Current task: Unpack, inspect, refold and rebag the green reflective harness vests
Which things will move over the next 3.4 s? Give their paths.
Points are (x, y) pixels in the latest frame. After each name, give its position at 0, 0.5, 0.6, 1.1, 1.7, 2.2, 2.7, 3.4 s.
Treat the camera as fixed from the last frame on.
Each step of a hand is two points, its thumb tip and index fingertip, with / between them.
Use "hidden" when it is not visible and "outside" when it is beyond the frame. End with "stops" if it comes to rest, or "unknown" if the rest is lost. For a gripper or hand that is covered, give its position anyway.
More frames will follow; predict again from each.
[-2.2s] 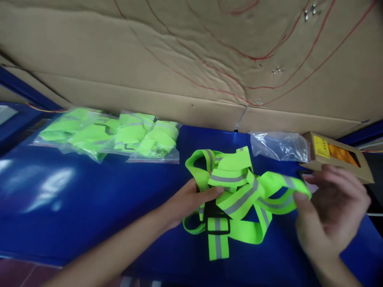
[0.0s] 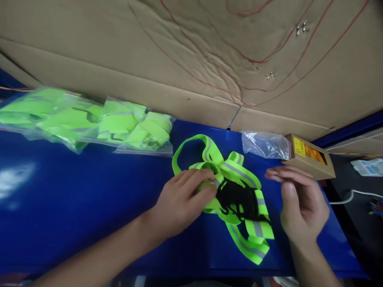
green reflective harness vest: (230, 191) (230, 199) (232, 199) (240, 172) (227, 154) (224, 160) (213, 168) (210, 166)
left hand: (204, 185)/(212, 193) (208, 191)/(226, 174) (208, 194)/(222, 185) (174, 156)/(184, 148) (132, 136)/(124, 112) (232, 218)/(238, 187) (226, 203)/(223, 168) (200, 156)/(200, 147)
right hand: (283, 186)/(277, 173) (251, 225)/(245, 198) (263, 220)/(256, 197) (311, 179)/(291, 165) (308, 167)/(300, 155) (251, 197)/(263, 173) (255, 219)/(262, 211) (228, 221)/(224, 205)

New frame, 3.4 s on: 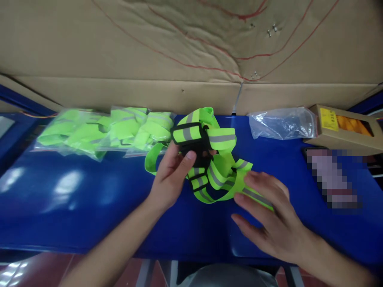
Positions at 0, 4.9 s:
green reflective harness vest: (209, 159) (169, 163)
left hand: (196, 150)/(197, 140) (103, 124)/(109, 112)
right hand: (238, 214)/(228, 199) (276, 197)/(266, 191)

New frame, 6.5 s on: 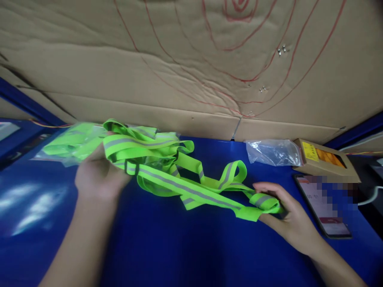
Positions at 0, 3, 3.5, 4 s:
green reflective harness vest: (183, 175) (198, 187) (221, 209) (222, 206)
right hand: (260, 209)/(255, 188) (246, 197)/(244, 182) (265, 180)/(278, 156) (273, 185)/(265, 182)

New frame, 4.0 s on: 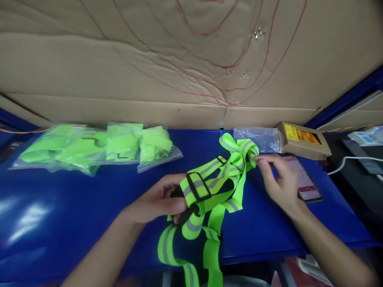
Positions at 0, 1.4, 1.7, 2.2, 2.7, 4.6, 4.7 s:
green reflective harness vest: (212, 187) (224, 180) (224, 188) (220, 197) (215, 188) (260, 171) (263, 170)
left hand: (187, 210)/(199, 199) (205, 178)/(207, 185) (218, 153)/(216, 155) (226, 165)/(225, 155) (171, 91)/(154, 82) (168, 155)/(162, 151) (160, 151)/(156, 152)
right hand: (257, 164)/(251, 163) (225, 216)/(227, 215) (227, 215)/(226, 223) (228, 223)/(225, 227) (250, 199)/(237, 198) unknown

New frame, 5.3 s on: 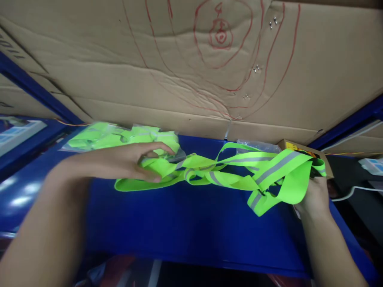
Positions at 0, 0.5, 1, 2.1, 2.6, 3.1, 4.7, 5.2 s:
green reflective harness vest: (233, 174) (221, 174) (222, 176) (216, 202) (214, 206) (219, 197) (198, 188) (202, 191)
left hand: (157, 178)/(173, 153) (142, 151)/(139, 119) (171, 168)/(181, 158) (234, 201)/(246, 188) (225, 201)/(232, 192) (209, 178)/(209, 167) (21, 158)/(47, 163) (47, 187)/(35, 192)
right hand: (285, 168)/(293, 158) (273, 180)/(278, 188) (262, 183)/(252, 179) (245, 202)/(238, 187) (236, 207)/(230, 188) (259, 186)/(251, 172) unknown

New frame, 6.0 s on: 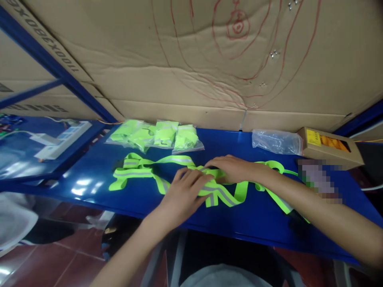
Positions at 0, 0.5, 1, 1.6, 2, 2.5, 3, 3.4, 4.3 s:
green reflective harness vest: (215, 185) (221, 186) (221, 182) (223, 192) (224, 188) (227, 181) (231, 184) (233, 184) (230, 175)
left hand: (207, 190)/(212, 179) (215, 194)/(213, 175) (216, 174)/(216, 166) (199, 222)/(218, 220) (220, 234)/(233, 220) (234, 227)/(240, 217) (233, 222)/(240, 205) (232, 202)/(235, 201) (243, 208)/(247, 190)
right hand: (216, 180)/(205, 169) (243, 144)/(224, 140) (249, 150)/(228, 152) (217, 183)/(223, 183) (216, 160)/(217, 153) (220, 153)/(221, 144) (261, 172)/(256, 166) (264, 174)/(263, 165) (246, 136)/(243, 138)

